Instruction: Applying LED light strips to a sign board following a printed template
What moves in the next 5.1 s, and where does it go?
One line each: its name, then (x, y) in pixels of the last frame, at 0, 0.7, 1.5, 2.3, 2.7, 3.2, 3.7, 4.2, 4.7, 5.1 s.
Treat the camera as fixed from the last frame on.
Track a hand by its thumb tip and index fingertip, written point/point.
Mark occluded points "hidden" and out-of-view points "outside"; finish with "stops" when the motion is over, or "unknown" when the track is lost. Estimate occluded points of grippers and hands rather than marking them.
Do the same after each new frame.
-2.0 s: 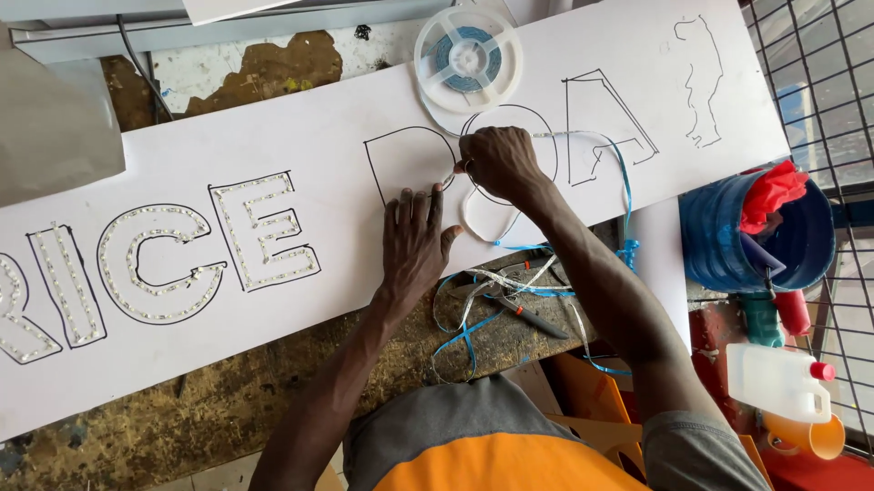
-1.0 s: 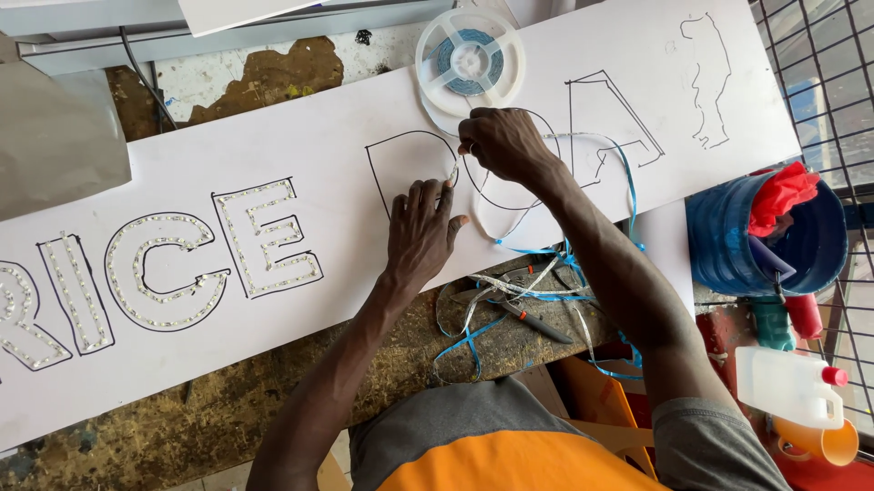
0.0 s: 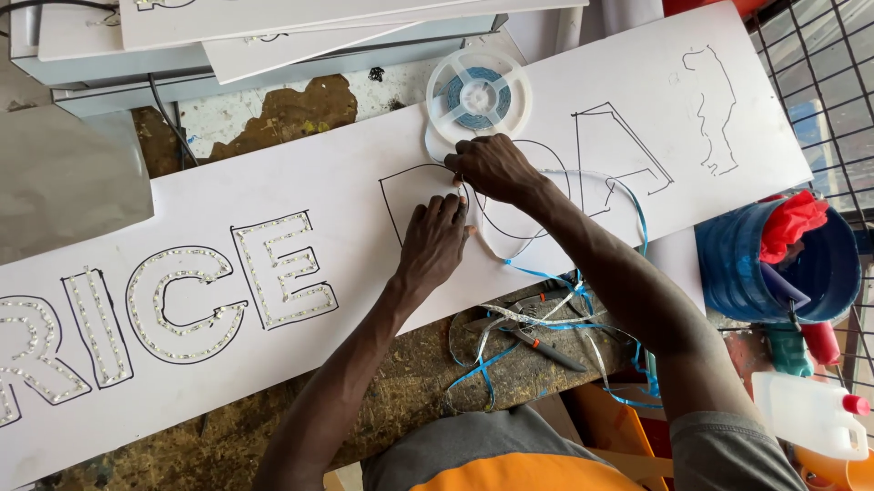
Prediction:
white LED strip with blue backing: (474, 218) (521, 188) (460, 184) (443, 175) (437, 172) (423, 174) (420, 170) (418, 173) (404, 171) (405, 174)
left hand: (473, 226)/(465, 206) (462, 175)/(467, 173) (453, 162)/(446, 164) (430, 155)/(423, 158) (420, 165)/(413, 165) (403, 158)/(396, 156) (411, 170)/(392, 143) (400, 174)/(390, 158) (396, 176)/(379, 155) (399, 169)/(379, 135)
right hand: (456, 178)/(465, 178) (588, 145)/(570, 115) (472, 212)/(458, 194) (463, 218)/(452, 180) (459, 213)/(448, 173) (458, 212)/(436, 177) (459, 209)/(433, 172) (459, 199)/(434, 181) (450, 202)/(415, 179) (444, 201)/(411, 184)

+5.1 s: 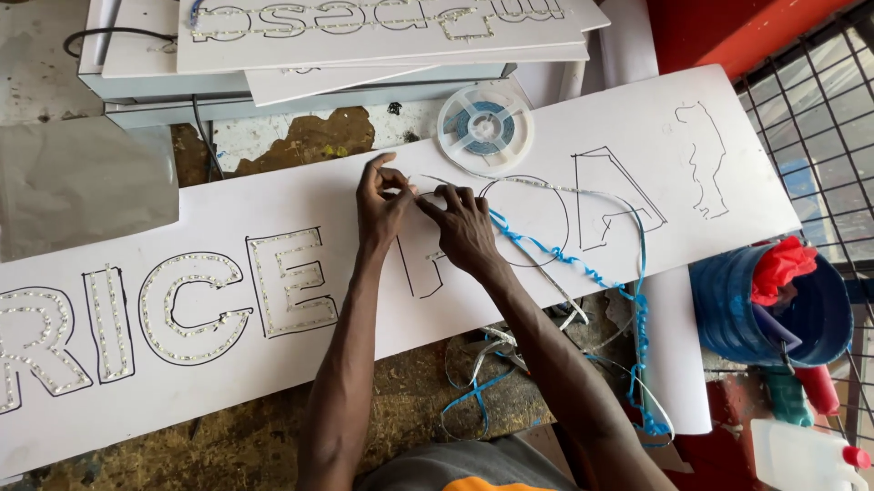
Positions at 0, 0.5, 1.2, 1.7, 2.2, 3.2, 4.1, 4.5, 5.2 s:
white LED strip with blue backing: (415, 192) (406, 193) (396, 217) (393, 226) (394, 226) (395, 216) (397, 220) (394, 218) (398, 227)
left hand: (410, 187)/(394, 154) (393, 203)/(390, 181) (381, 209)/(393, 204) (379, 201)/(383, 204) (375, 210)/(388, 213) (387, 207)/(389, 204) (394, 209)/(395, 206) (393, 207)/(396, 204) (386, 205)/(396, 205)
right hand: (450, 220)/(420, 202) (447, 225)/(413, 203) (420, 239)/(399, 214) (411, 219)/(403, 210) (405, 217)/(395, 208) (411, 234)/(398, 211) (403, 246)/(398, 221) (396, 246)/(391, 226) (412, 271)/(400, 241)

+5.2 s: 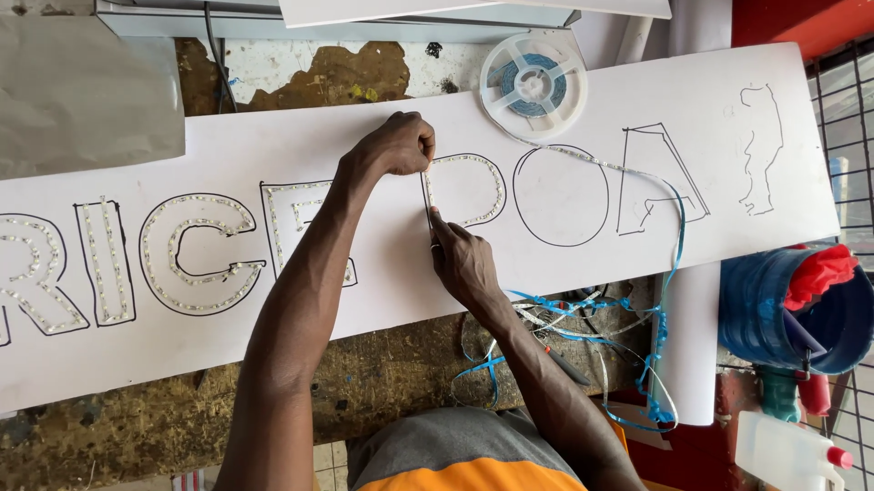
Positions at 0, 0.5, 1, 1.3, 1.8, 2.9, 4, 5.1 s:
white LED strip with blue backing: (429, 194) (429, 200) (433, 225) (436, 240) (443, 271) (447, 276) (442, 286) (463, 270)
left hand: (417, 167)/(428, 169) (416, 165)/(428, 167) (425, 199)/(427, 198) (433, 242)/(438, 214) (442, 254)/(436, 214) (438, 232)/(442, 234) (439, 259)/(440, 238) (443, 271)/(435, 270)
right hand: (439, 244)/(430, 210) (442, 252)/(429, 209) (444, 279)/(434, 235) (443, 284)/(433, 245) (450, 309)/(449, 276) (458, 306)/(451, 299) (444, 323)/(440, 305) (484, 277)/(486, 273)

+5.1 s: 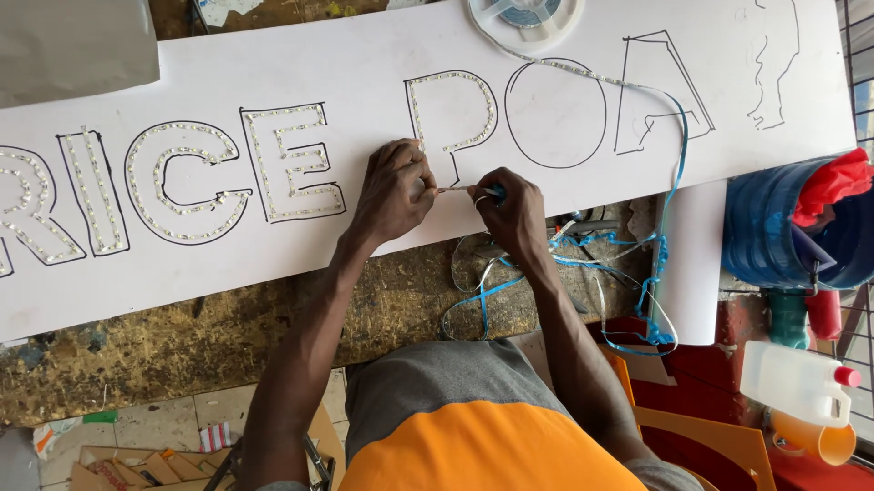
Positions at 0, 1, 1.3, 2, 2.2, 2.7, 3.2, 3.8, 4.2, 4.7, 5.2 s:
white LED strip with blue backing: (455, 190) (466, 184) (464, 182) (465, 173) (456, 170) (456, 173) (451, 168) (452, 165) (453, 167) (470, 181) (453, 168)
left hand: (435, 194)/(426, 193) (438, 190)/(433, 170) (442, 187)/(436, 177) (449, 187)/(449, 183) (449, 190)/(451, 186) (450, 193)/(449, 194) (450, 195)/(455, 182) (448, 190)/(451, 185) (447, 190)/(446, 180) (447, 186)/(449, 185) (450, 189)/(449, 187)
right hand: (476, 194)/(478, 190) (498, 179)/(499, 150) (488, 191)/(480, 181) (478, 162)/(472, 162) (468, 157)/(465, 164) (458, 162)/(456, 158) (446, 157)/(453, 157) (453, 153)/(450, 144) (455, 152)/(450, 150) (493, 184)/(491, 177) (458, 149)/(457, 138)

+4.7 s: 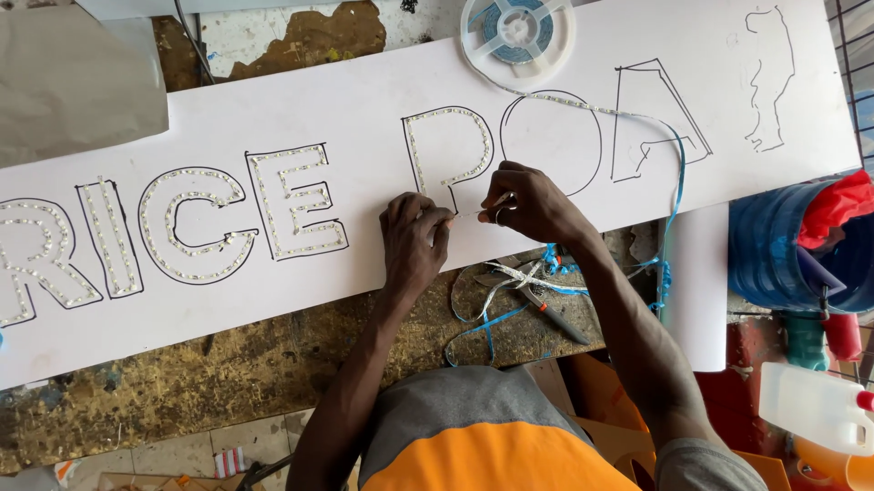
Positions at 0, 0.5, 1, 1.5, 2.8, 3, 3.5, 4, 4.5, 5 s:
white LED strip with blue backing: (468, 214) (454, 201) (449, 193) (435, 190) (448, 177) (449, 172) (453, 166) (467, 152) (474, 156) (491, 147)
left hand: (447, 219)/(449, 218) (449, 223)/(448, 221) (448, 227)/(450, 211) (441, 230)/(450, 215) (440, 176)/(439, 163) (440, 175)/(442, 170) (438, 177)/(439, 178) (433, 180)/(441, 175) (432, 192)/(453, 166) (465, 190)/(470, 161)
right hand: (491, 218)/(488, 211) (457, 182)/(455, 172) (439, 184)/(447, 175) (438, 172)/(441, 168) (474, 168)/(466, 170) (475, 173)/(470, 173) (474, 174)/(472, 174) (489, 165)/(478, 163) (481, 170)/(479, 167) (484, 159)/(477, 153)

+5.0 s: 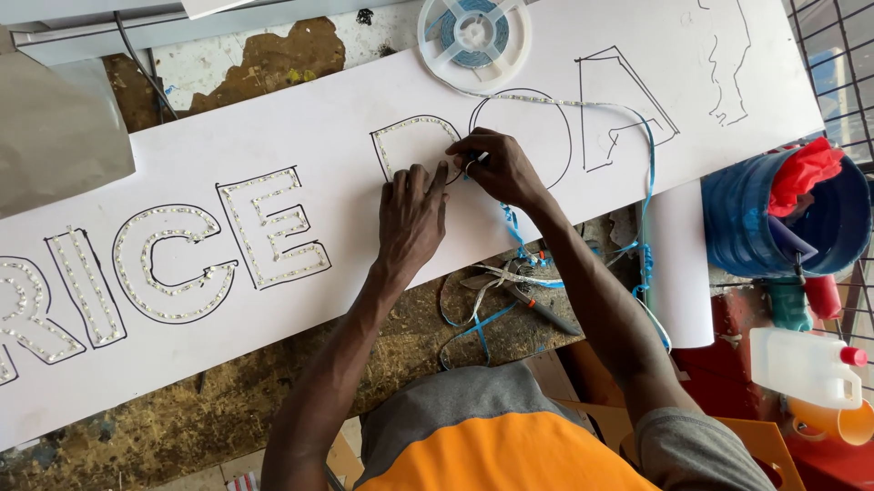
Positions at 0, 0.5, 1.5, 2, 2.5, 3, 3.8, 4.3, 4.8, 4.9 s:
white LED strip with blue backing: (453, 161) (457, 157) (476, 164) (516, 185) (542, 202) (561, 231) stops
metal snips with dark handles: (523, 297) (523, 297) (523, 297) (523, 297) (523, 297) (549, 269) (562, 296) (590, 319) (642, 362) (634, 355)
left hand: (442, 197)/(443, 168) (456, 205)/(445, 168) (464, 199)/(449, 168) (465, 202)/(450, 173) (530, 282)/(545, 229) (523, 273)/(537, 254) (473, 295)/(484, 287) (541, 301)/(546, 274) (571, 336)/(572, 259) (580, 349)/(576, 256)
right hand: (457, 164)/(449, 158) (473, 147)/(465, 148) (486, 198)/(479, 164) (565, 212)/(557, 187) (575, 221)/(570, 198) (555, 297)/(546, 287) (607, 290)/(595, 276) (638, 304)/(621, 288) (681, 323)/(654, 295) (673, 315)/(645, 286)

